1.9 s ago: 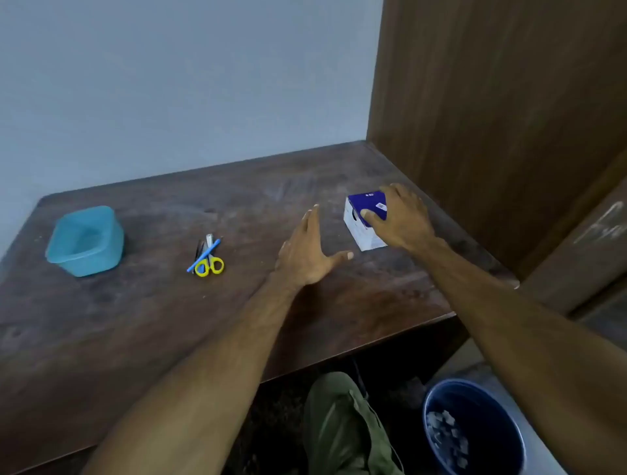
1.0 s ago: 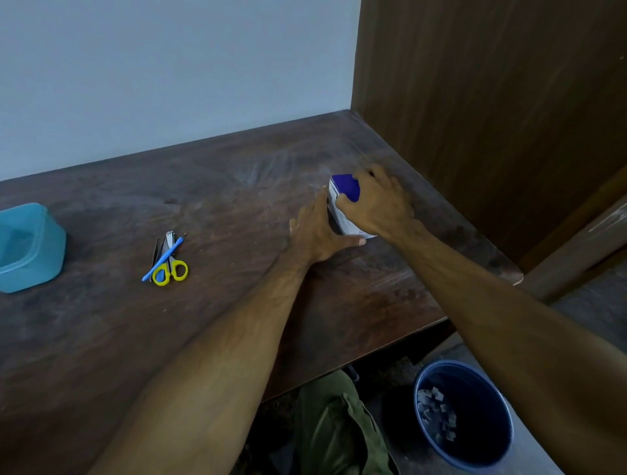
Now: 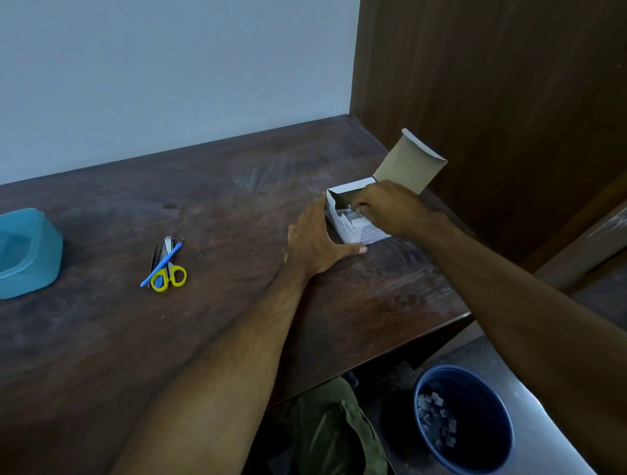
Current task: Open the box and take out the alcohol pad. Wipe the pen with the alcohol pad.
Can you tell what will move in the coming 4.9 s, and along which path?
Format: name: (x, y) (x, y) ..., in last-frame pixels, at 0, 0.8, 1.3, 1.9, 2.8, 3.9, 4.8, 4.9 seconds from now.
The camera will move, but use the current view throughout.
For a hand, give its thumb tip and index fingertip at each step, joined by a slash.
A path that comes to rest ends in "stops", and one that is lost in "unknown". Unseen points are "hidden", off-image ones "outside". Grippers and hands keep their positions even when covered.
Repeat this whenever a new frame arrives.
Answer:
white printed pad sachet: (350, 213) (347, 212) (352, 201) (306, 209) (102, 328) (6, 369) outside outside
small white alcohol pad: hidden hidden hidden hidden hidden (122, 324) (127, 324) (135, 316)
left hand: (370, 248)/(328, 196) (368, 247)/(326, 195) (368, 245)/(330, 197) (274, 217)/(280, 220) (112, 310)/(124, 309) (0, 357)/(8, 352) outside outside
right hand: (361, 204)/(362, 214) (357, 215)/(356, 210) (361, 197)/(360, 194) (324, 198)/(315, 190) (152, 312)/(151, 313) (128, 326)/(125, 329) (129, 326)/(127, 326) (135, 317)/(131, 320)

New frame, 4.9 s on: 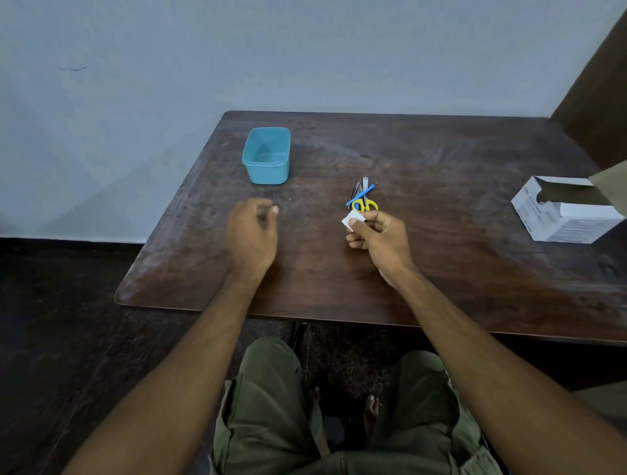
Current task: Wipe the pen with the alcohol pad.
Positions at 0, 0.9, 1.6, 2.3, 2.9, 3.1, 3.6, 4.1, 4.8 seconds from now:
small white alcohol pad: (353, 220) (384, 217) (384, 210) (379, 206) (380, 200) (384, 199) (386, 197) (373, 205) (379, 196)
blue pen: (361, 195) (361, 190) (369, 196) (372, 197) (382, 202) (384, 200) (385, 194) (380, 194) (381, 197)
left hand: (273, 206)/(269, 204) (342, 197)/(345, 199) (350, 212)/(356, 204) (354, 214)/(354, 214) (371, 228)/(367, 221) (365, 217)/(368, 218) (367, 218)/(374, 222) stops
right hand: (351, 222)/(351, 221) (384, 219)/(382, 217) (383, 212)/(382, 205) (381, 209)/(382, 205) (381, 202)/(383, 200) (382, 200)/(386, 198) (386, 197)/(389, 195) (376, 206)/(375, 206) (377, 202)/(381, 199)

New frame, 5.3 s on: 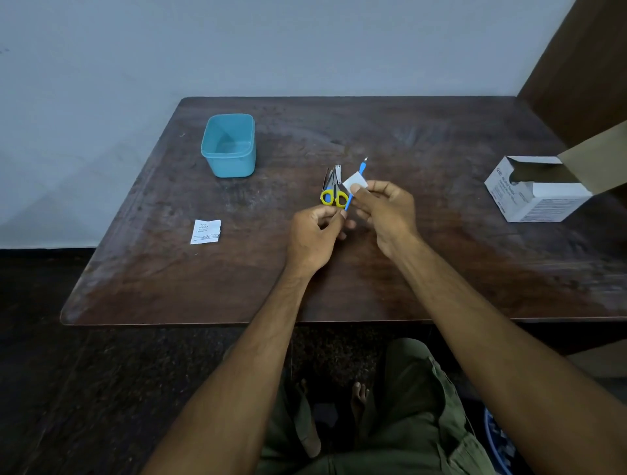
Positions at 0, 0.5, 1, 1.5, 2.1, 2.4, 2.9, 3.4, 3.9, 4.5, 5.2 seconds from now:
small white alcohol pad: (355, 182) (351, 178) (351, 179) (350, 180) (354, 174) (358, 169) (358, 171) (358, 175) (358, 177) (355, 178) (360, 175)
right hand: (352, 188)/(360, 189) (351, 182)/(359, 185) (350, 182)/(357, 187) (348, 181)/(358, 185) (349, 178)/(361, 180) (354, 171)/(366, 176) (356, 172)/(362, 177) (355, 179)/(361, 185) (352, 182)/(357, 187) (352, 183)/(356, 186) (357, 178)/(376, 176)

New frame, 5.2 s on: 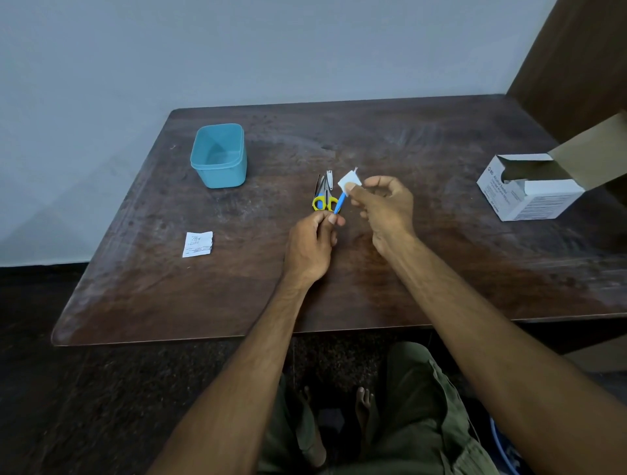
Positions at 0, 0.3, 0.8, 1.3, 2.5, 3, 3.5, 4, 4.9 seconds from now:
small white alcohol pad: (350, 181) (347, 181) (341, 188) (341, 189) (339, 196) (343, 184) (338, 191) (330, 193) (338, 183)
blue pen: (344, 194) (343, 193) (343, 191) (344, 190) (342, 189) (345, 183) (340, 182) (332, 194) (341, 192)
left hand: (331, 213)/(343, 225) (330, 213)/(343, 225) (330, 212)/(341, 225) (331, 212)/(342, 224) (333, 213)/(343, 225) (331, 213)/(338, 226) (335, 215)/(340, 227) (336, 224)/(340, 233) (341, 221)/(345, 236)
right hand: (346, 184)/(366, 182) (347, 184)/(353, 183) (340, 188)/(342, 194) (341, 186)/(345, 191) (336, 197)/(340, 200) (339, 186)/(341, 187) (334, 194)/(339, 193) (327, 197)/(330, 198) (335, 185)/(340, 186)

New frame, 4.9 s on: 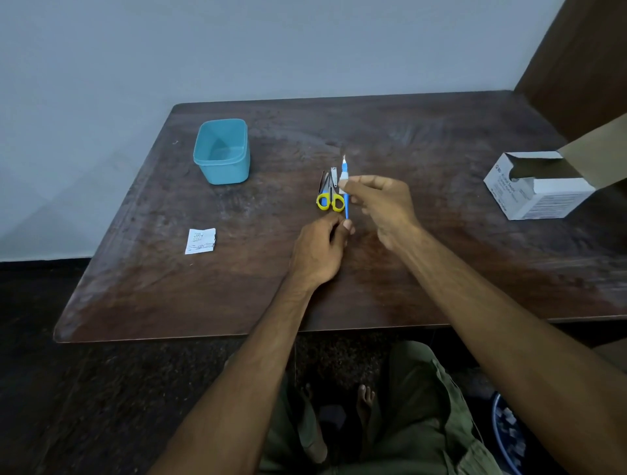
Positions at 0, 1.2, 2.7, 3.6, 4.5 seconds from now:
small white alcohol pad: (343, 180) (349, 158) (349, 193) (349, 184) (345, 184)
left hand: (346, 219)/(350, 234) (345, 219)/(343, 238) (321, 186)/(315, 167) (326, 210)/(326, 207) (342, 217)/(345, 216)
right hand: (340, 182)/(345, 183) (346, 160)/(349, 161) (351, 197)/(350, 194) (353, 185)/(352, 185) (345, 183)/(343, 185)

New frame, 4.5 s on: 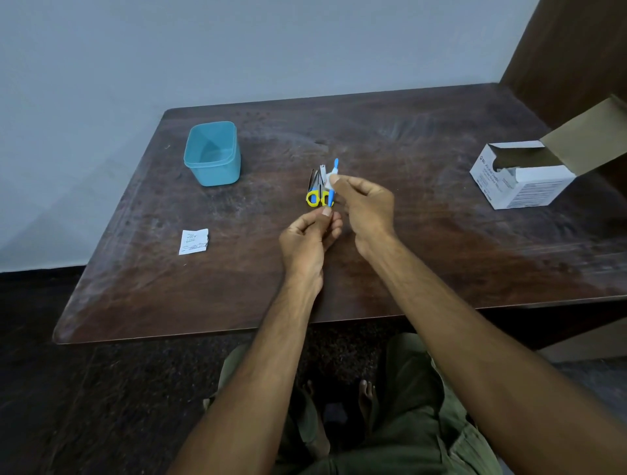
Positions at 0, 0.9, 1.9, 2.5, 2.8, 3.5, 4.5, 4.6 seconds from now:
small white alcohol pad: (331, 180) (348, 168) (346, 170) (335, 187) (336, 191) (333, 185) (308, 193) (307, 193)
blue pen: (333, 186) (344, 189) (341, 191) (337, 195) (340, 195) (314, 198) (289, 190) (274, 185)
left hand: (329, 213)/(332, 211) (337, 216)/(335, 214) (326, 211)/(340, 219) (328, 210)/(344, 219) (313, 182)/(313, 174) (298, 203)/(305, 200) (288, 216)/(287, 219) (275, 208)/(274, 214)
right hand: (331, 179)/(329, 181) (347, 165)/(347, 168) (344, 168)/(346, 169) (333, 189)/(334, 190) (337, 193)/(336, 190) (336, 187)/(333, 184) (307, 189)/(306, 192) (306, 188)/(306, 193)

